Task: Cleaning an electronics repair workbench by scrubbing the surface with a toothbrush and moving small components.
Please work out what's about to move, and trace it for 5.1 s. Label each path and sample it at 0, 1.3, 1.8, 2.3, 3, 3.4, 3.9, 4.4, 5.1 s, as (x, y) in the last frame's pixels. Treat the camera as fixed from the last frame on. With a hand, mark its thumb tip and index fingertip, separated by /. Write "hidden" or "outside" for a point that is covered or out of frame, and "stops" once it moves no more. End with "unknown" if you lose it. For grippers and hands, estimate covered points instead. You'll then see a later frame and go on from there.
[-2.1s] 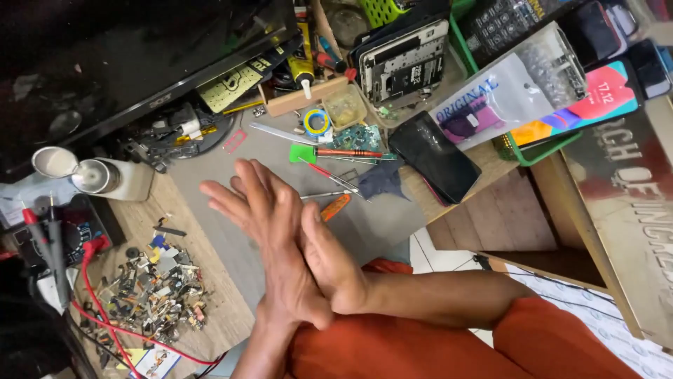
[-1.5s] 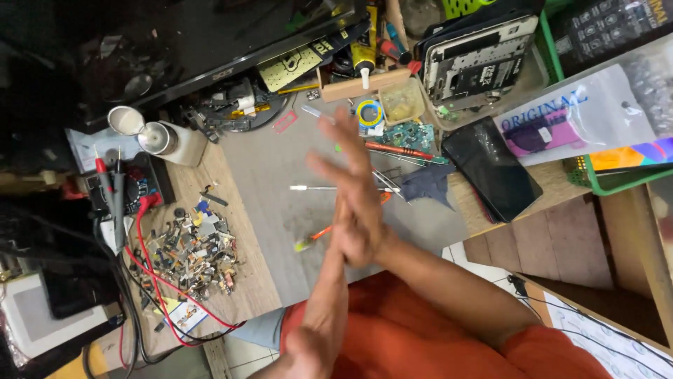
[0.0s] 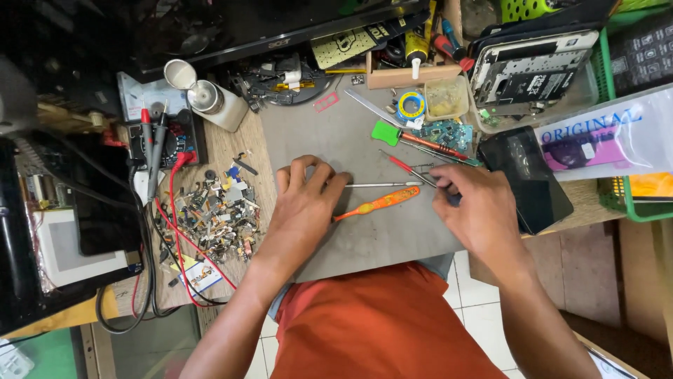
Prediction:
dark blue Oppo smartphone: (526, 179) (526, 179) (526, 179) (526, 179) (521, 173) (533, 181) (544, 181) (523, 195) (327, 233)
metal tweezers: (429, 168) (399, 196) (390, 200) (431, 149) (438, 160) stops
dark blue-grey cloth: (454, 194) hidden (471, 194) stops
left hand: (328, 191)/(343, 184) (394, 219)/(388, 199) (381, 216)/(388, 216) (346, 224)/(352, 217) (347, 228)/(356, 219) (334, 228)/(343, 221) (355, 232)/(364, 223) (429, 240)/(430, 203) (335, 198)/(369, 194)
right hand: (438, 188)/(431, 178) (414, 184)/(414, 202) (400, 195)/(391, 197) (452, 151)/(444, 148) (509, 214)/(541, 168) (526, 220)/(546, 174) (550, 218)/(559, 184) (520, 240)/(546, 192) (413, 312)/(400, 285)

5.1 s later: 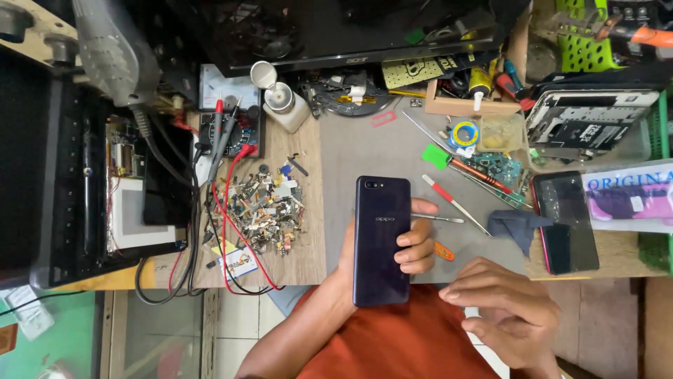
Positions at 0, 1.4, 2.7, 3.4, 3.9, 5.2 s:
dark blue Oppo smartphone: (382, 241) (392, 247) (406, 265) (408, 268) (396, 267) (396, 261)
left hand: (393, 209)/(430, 210) (396, 252)/(398, 231) (384, 275)/(402, 263) (389, 280)/(403, 265) (387, 280)/(393, 264) (389, 270)/(390, 263)
right hand: (465, 328)/(450, 301) (492, 177)/(491, 176) (433, 262)/(439, 236) (427, 257)/(433, 248) (405, 266)/(403, 259) (418, 258)/(419, 243)

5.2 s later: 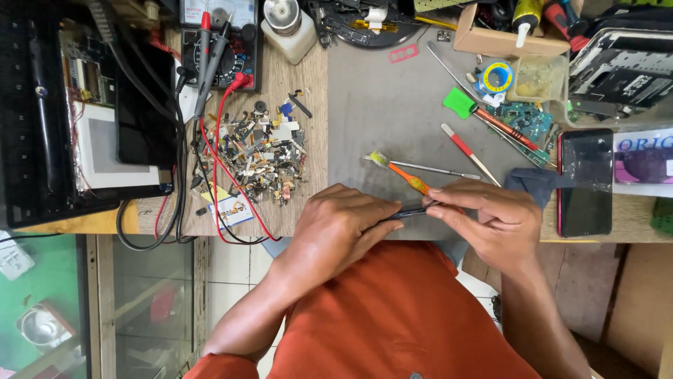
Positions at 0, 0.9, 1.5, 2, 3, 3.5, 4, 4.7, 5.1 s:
dark blue Oppo smartphone: (408, 213) (378, 227) (373, 221) (381, 220) (380, 225) (376, 215) (403, 206) (605, 271) (600, 250)
left hand: (399, 221)/(401, 214) (364, 250)/(356, 241) (365, 238)/(343, 235) (371, 241)/(355, 230) (364, 242)/(361, 228) (370, 231)/(358, 230) (386, 209)/(367, 213) (609, 171)/(591, 196) (569, 166)/(568, 163)
right hand: (431, 210)/(435, 194) (421, 252)/(422, 251) (423, 237)/(420, 233) (431, 230)/(426, 232) (428, 243)/(424, 237) (519, 188)/(529, 161) (580, 177)/(597, 152) (636, 304)/(644, 272) (636, 292)/(640, 273)

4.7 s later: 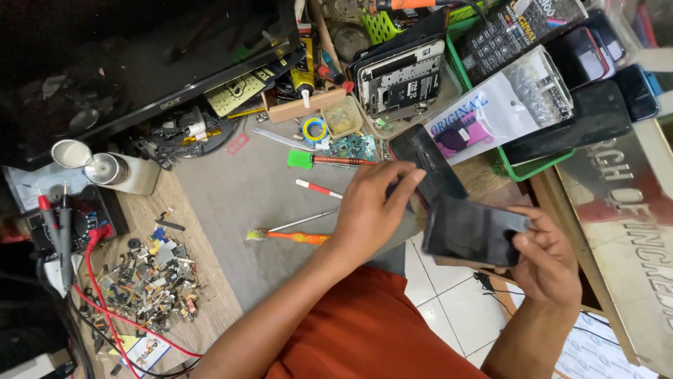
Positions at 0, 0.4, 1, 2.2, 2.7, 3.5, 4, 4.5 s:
dark blue Oppo smartphone: (475, 232) (477, 212) (468, 207) hidden hidden hidden hidden hidden
red smartphone with black screen: hidden hidden hidden hidden hidden (347, 184) (315, 244) (291, 263)
red SIM card tray: (237, 142) (237, 142) (237, 142) (237, 142) (244, 137) (217, 184) (292, 219) (334, 213)
left hand: (407, 170)/(419, 188) (415, 162)/(413, 160) (425, 171)/(427, 156) (272, 190)/(265, 182) (242, 152)/(240, 142) (212, 197)/(225, 188) (309, 268)/(262, 221) (268, 267)/(296, 237)
right hand: (507, 247)/(498, 219) (514, 232)/(513, 214) (507, 224)/(509, 206) unknown

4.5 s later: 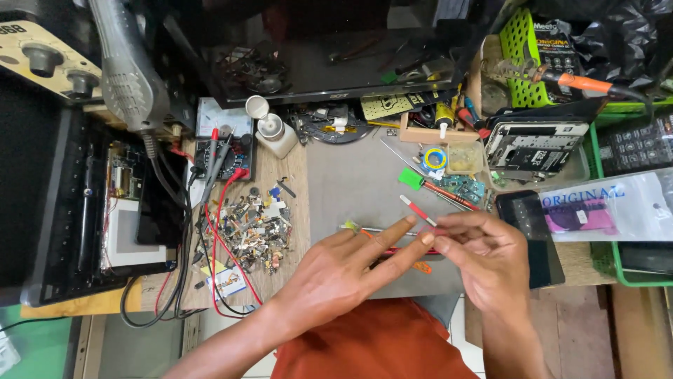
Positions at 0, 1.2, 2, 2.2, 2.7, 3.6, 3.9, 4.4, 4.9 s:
red smartphone with black screen: (405, 253) (396, 265) (386, 281) (387, 288) (390, 290) (387, 286) (390, 289) (383, 287) (381, 330)
red SIM card tray: (439, 232) (408, 258) (409, 255) (408, 263) (409, 267) (403, 264) (403, 268) (403, 262) (405, 301)
left hand: (381, 249)/(422, 233) (369, 267)/(392, 251) (377, 290)/(389, 265) (378, 294)/(391, 268) (380, 298)/(396, 269) (381, 294)/(395, 263) (376, 298)/(394, 270) (377, 293)/(393, 265) (381, 335)/(392, 302)
right hand: (434, 245)/(442, 226) (424, 265)/(413, 259) (422, 251)/(407, 237) (421, 260)/(395, 247) (422, 264)/(394, 252) (416, 276)/(405, 262) (414, 275)/(415, 271) (413, 273)/(412, 261) (414, 311)/(416, 302)

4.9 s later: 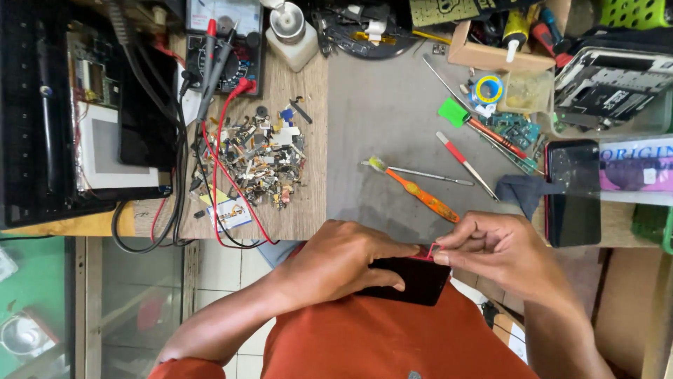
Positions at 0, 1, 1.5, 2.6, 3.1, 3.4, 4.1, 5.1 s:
red smartphone with black screen: (405, 279) (496, 235) outside hidden hidden hidden hidden hidden
orange toothbrush: (414, 191) (414, 191) (414, 191) (414, 191) (414, 191) (415, 189) (418, 186) (482, 164)
thin metal pry tool: (421, 174) (421, 174) (421, 174) (421, 174) (417, 173) (416, 172) (411, 171) (456, 159)
left hand: (405, 285)/(419, 251) (418, 274)/(428, 200) (344, 229)/(351, 198) (339, 221)/(340, 190) (497, 291)/(522, 186) (471, 220)/(484, 145) (245, 225)/(247, 217) (442, 236)/(447, 194)
right hand: (440, 262)/(444, 252) (535, 260)/(519, 229) outside outside (525, 150)/(455, 111) (543, 160)/(436, 103) (425, 201)/(426, 186) (476, 175)/(486, 171)

